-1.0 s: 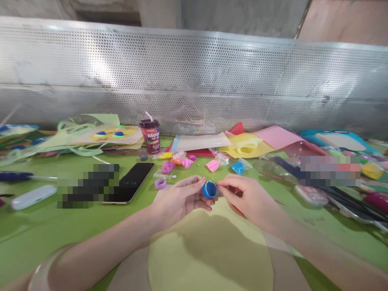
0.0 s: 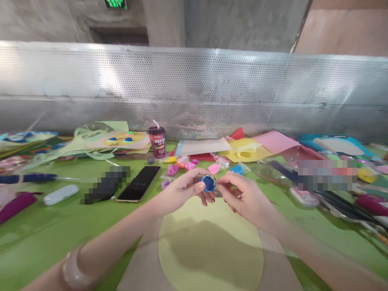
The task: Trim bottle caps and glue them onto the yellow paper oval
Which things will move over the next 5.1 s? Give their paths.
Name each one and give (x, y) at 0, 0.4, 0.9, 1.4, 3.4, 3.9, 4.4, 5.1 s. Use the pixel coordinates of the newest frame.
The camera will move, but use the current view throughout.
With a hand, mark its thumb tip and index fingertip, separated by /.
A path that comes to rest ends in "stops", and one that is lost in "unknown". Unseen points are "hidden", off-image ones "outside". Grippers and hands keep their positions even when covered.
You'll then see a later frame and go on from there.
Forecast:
blue bottle cap: (209, 184) (210, 185) (205, 187) (196, 191) (193, 173) (191, 167) (193, 169) (198, 175)
red-handled scissors: hidden hidden (234, 201) (234, 201) hidden hidden (233, 186) (227, 194)
left hand: (208, 183)/(214, 181) (210, 186)/(217, 181) (204, 186)/(211, 187) (199, 185)/(197, 195) (191, 164)/(196, 173) (188, 162)/(192, 167) (191, 166)/(195, 165) (198, 175)/(195, 171)
right hand: (219, 188)/(217, 192) (221, 187)/(220, 197) (272, 161)/(266, 163) (251, 259)/(251, 269) unknown

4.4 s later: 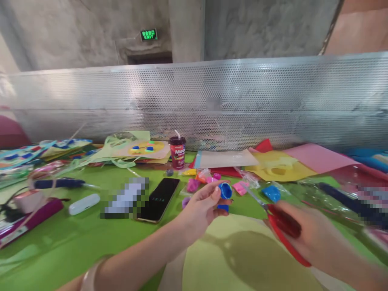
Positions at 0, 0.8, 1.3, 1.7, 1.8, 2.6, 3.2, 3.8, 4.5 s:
blue bottle cap: (225, 192) (232, 200) (229, 201) (229, 197) (229, 196) (202, 179) (222, 198) (230, 202) (233, 205)
red-handled scissors: (275, 218) (266, 228) (266, 230) (273, 235) (273, 232) (271, 227) (269, 223) (269, 229) (271, 231)
left hand: (224, 188)/(225, 186) (233, 201)/(226, 195) (236, 205)/(229, 198) (232, 198)/(230, 193) (231, 198)/(231, 192) (202, 173)/(205, 179) (220, 187)/(230, 195) (234, 203)/(228, 196) (238, 210)/(228, 200)
right hand: (267, 217)/(280, 228) (275, 227)/(272, 224) (280, 234)/(278, 237) (252, 202)/(248, 206) (245, 201)/(244, 205) unknown

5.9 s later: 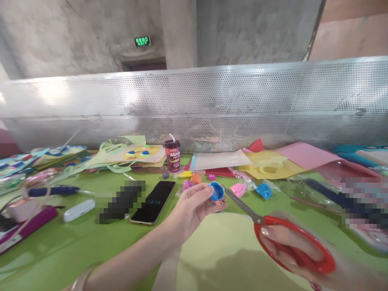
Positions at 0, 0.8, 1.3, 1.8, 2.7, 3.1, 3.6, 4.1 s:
blue bottle cap: (216, 192) (204, 188) (208, 200) (216, 214) (216, 197) (216, 196) (218, 199) (216, 195)
red-handled scissors: (272, 230) (296, 221) (242, 269) outside (259, 214) (254, 222) (256, 223) (263, 235)
left hand: (213, 188)/(219, 192) (204, 180)/(206, 191) (211, 198)/(211, 202) (223, 207)/(220, 219) (212, 190)/(216, 198) (216, 193)/(213, 194) (218, 196)/(212, 198) (214, 191)/(210, 192)
right hand: (262, 221)/(276, 260) (276, 207)/(287, 229) (246, 288)/(244, 282) outside (257, 210)/(261, 210) (258, 219)/(259, 218) (259, 220)/(260, 219) (251, 228)/(270, 247)

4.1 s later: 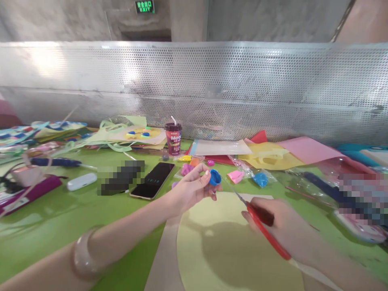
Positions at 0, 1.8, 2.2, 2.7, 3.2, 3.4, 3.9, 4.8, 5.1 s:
blue bottle cap: (215, 178) (203, 167) (215, 180) (208, 172) (210, 181) (218, 186) (220, 187) (217, 182) (214, 182)
red-handled scissors: (256, 217) hidden (233, 236) (242, 216) (259, 208) (256, 208) (254, 208) (252, 219) (251, 213)
left hand: (213, 173)/(209, 175) (201, 161)/(204, 169) (211, 170)/(213, 184) (205, 165)/(205, 180) (204, 166)/(211, 186) (212, 177)/(216, 186) (214, 177)/(216, 186) (212, 173)/(211, 186) (212, 174)/(210, 184)

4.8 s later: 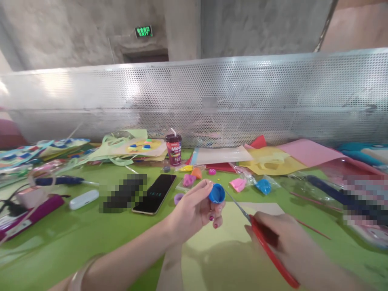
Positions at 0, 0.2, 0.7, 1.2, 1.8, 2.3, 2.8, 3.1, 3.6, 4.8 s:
red-handled scissors: (256, 230) (255, 223) (252, 223) (252, 223) (252, 234) (257, 232) (252, 220) (258, 231) (259, 228) (258, 224)
left hand: (212, 184)/(211, 198) (212, 185)/(211, 195) (216, 189)/(211, 197) (211, 185)/(208, 197) (208, 181)/(204, 194) (210, 184)/(207, 196) (211, 185)/(210, 198) (210, 183)/(209, 197) (209, 184)/(210, 196) (208, 183)/(214, 194)
right hand: (248, 227)/(267, 244) (249, 224)/(265, 237) (254, 220)/(254, 219) (254, 222)/(255, 222) (244, 236)/(263, 251) (243, 234)/(265, 246) (257, 219)/(257, 220) (257, 228)/(265, 239) (245, 227)/(267, 243) (262, 228)/(266, 238)

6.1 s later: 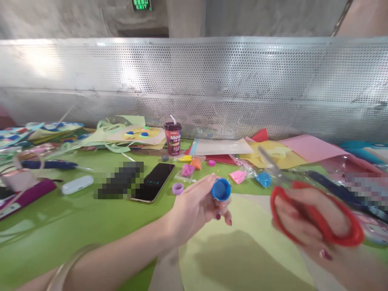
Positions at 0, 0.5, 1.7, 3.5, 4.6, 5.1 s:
blue bottle cap: (221, 190) (219, 188) (219, 188) (209, 187) hidden (161, 267)
red-handled scissors: (294, 198) (262, 217) (284, 210) (258, 209) (273, 189) (273, 208)
left hand: (215, 176)/(220, 196) (213, 177)/(219, 193) (214, 178)/(220, 189) (210, 175)/(216, 187) unknown
right hand: (278, 188)/(291, 221) (260, 217)/(265, 224) (270, 200)/(277, 213) (262, 209)/(262, 209) (271, 192)/(274, 186) (254, 225)/(256, 211)

